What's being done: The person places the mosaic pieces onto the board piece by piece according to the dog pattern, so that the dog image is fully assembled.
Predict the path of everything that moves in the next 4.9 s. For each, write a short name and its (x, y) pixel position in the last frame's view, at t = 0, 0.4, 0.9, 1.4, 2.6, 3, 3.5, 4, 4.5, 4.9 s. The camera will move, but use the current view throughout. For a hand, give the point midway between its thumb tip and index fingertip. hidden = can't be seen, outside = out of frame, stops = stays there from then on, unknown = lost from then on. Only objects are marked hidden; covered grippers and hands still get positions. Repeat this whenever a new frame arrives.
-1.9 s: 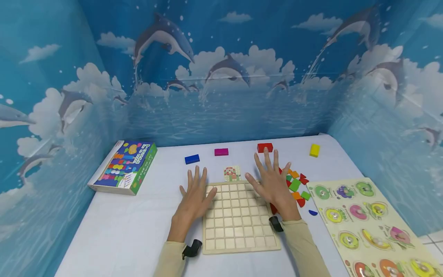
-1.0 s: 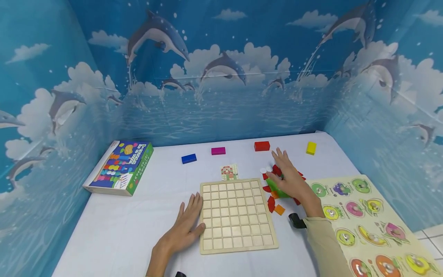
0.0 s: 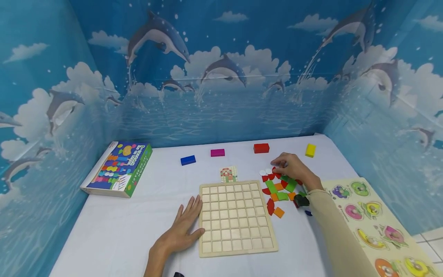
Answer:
red quarter-circle tile: (275, 171) (275, 170) (275, 172) (253, 179) (213, 191) stops
right hand: (279, 167) (280, 168) (281, 171) (260, 176) (218, 188) (217, 189) (240, 177) (276, 170) (285, 184) (285, 186)

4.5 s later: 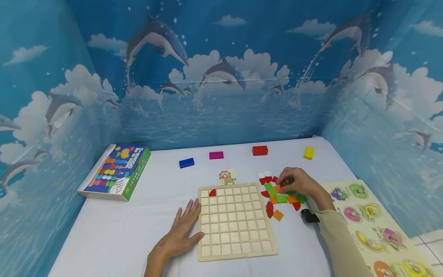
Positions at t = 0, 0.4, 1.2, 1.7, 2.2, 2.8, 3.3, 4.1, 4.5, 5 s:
orange square tile: (277, 189) (278, 187) (252, 188) (224, 191) stops
right hand: (284, 187) (284, 189) (261, 185) (232, 187) (228, 188) (230, 189) (269, 175) (281, 179) (282, 181) (275, 179)

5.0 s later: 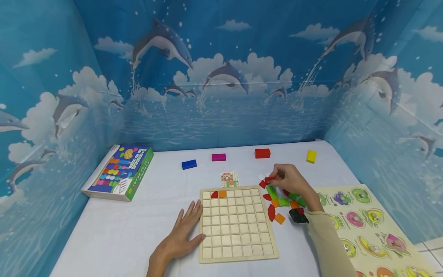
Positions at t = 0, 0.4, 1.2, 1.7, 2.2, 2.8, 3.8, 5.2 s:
red quarter-circle tile: (271, 178) (251, 186) (231, 197) stops
red quarter-circle tile: (267, 181) (267, 181) (267, 181) (267, 181) (267, 181) (267, 181) (269, 181) (233, 187)
right hand: (277, 182) (258, 189) (238, 199) (238, 199) (238, 197) (240, 195) (274, 181) (237, 190)

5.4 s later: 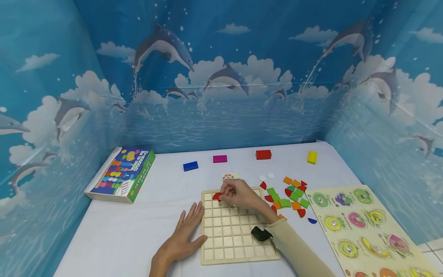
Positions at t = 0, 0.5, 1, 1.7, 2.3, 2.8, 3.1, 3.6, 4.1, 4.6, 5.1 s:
red quarter-circle tile: (220, 199) (210, 206) stops
white round eye tile: (262, 178) (262, 178) (262, 178) (262, 178) (264, 178) (264, 178) (264, 178) (264, 178) (260, 180) (232, 195) (216, 203)
right hand: (227, 197) (215, 203) (214, 202) (223, 195) (267, 177) (269, 176) (269, 177) (268, 178) (266, 181) (238, 195) (221, 200)

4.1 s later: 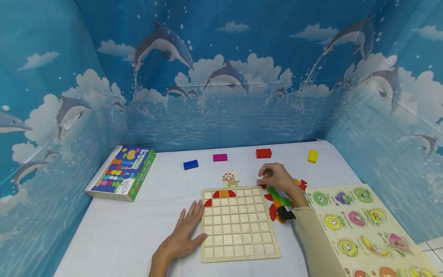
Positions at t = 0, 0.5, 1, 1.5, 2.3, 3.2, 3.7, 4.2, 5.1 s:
white round eye tile: (260, 178) (232, 194) (216, 201) stops
right hand: (265, 180) (238, 194) (221, 199) (222, 201) (223, 199) (221, 202) (221, 201) (221, 202) (252, 185)

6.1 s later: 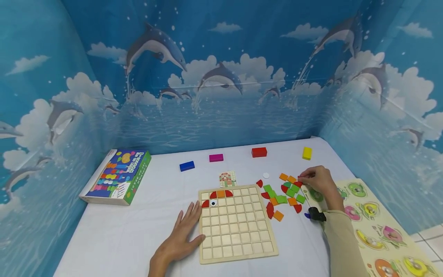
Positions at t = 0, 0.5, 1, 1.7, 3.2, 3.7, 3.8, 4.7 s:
red triangle tile: (300, 178) (297, 172) (250, 180) (222, 202) stops
white round eye tile: (266, 175) (266, 175) (266, 175) (266, 175) (266, 175) (268, 176) (268, 176) (249, 188)
right hand: (306, 179) (302, 174) (256, 181) (226, 200) (269, 171) (271, 176) (272, 175) (253, 186)

